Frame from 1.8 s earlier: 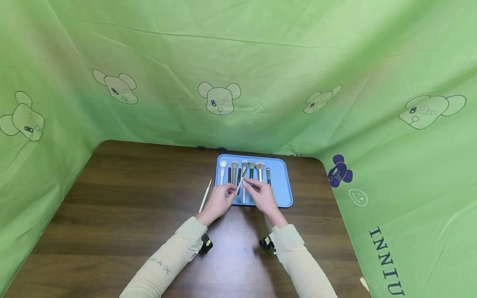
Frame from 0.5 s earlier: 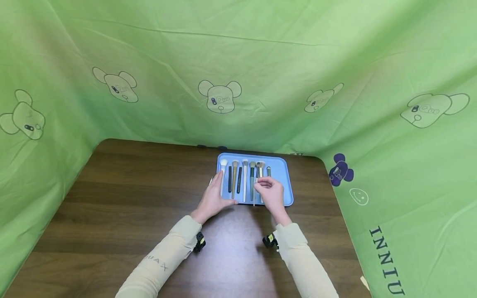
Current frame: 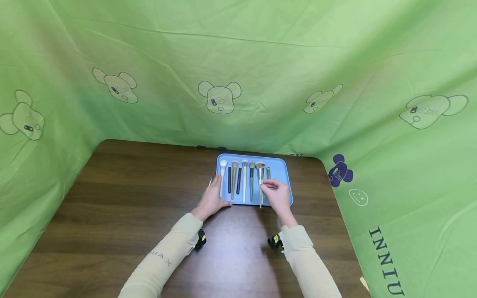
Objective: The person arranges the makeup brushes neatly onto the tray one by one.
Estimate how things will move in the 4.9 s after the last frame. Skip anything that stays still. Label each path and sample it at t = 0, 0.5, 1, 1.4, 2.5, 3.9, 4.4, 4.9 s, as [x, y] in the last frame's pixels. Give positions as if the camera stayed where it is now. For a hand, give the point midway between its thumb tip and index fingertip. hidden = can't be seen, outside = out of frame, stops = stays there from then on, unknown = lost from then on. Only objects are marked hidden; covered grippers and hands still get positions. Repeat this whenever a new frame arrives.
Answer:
slim silver makeup brush: [262, 186] [273, 181] stops
left hand: [230, 190] [230, 190] [230, 190] [230, 189] [230, 190] [230, 190] [227, 189] [208, 195]
right hand: [267, 185] [279, 180] [283, 178] [282, 183] [282, 183] unknown

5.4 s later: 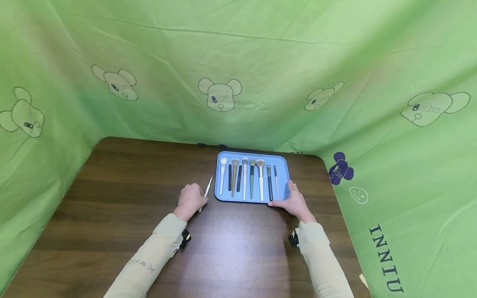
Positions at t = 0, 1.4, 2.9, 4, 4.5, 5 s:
slim white makeup brush: [206, 194] [209, 182] [240, 181] [251, 179] [258, 179] [275, 178]
left hand: [207, 202] [214, 189] [243, 188] [242, 185] [230, 184] [229, 188]
right hand: [286, 192] [286, 192] [254, 176] [258, 175] [264, 177] [281, 175]

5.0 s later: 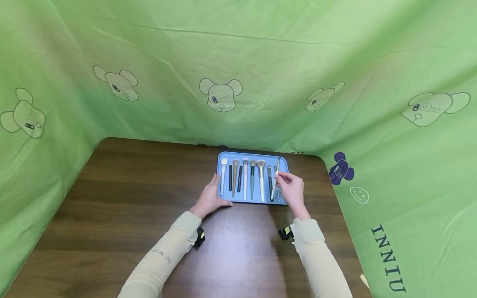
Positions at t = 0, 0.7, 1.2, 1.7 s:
slim white makeup brush: [276, 178] [285, 184] stops
right hand: [281, 175] [290, 181] stops

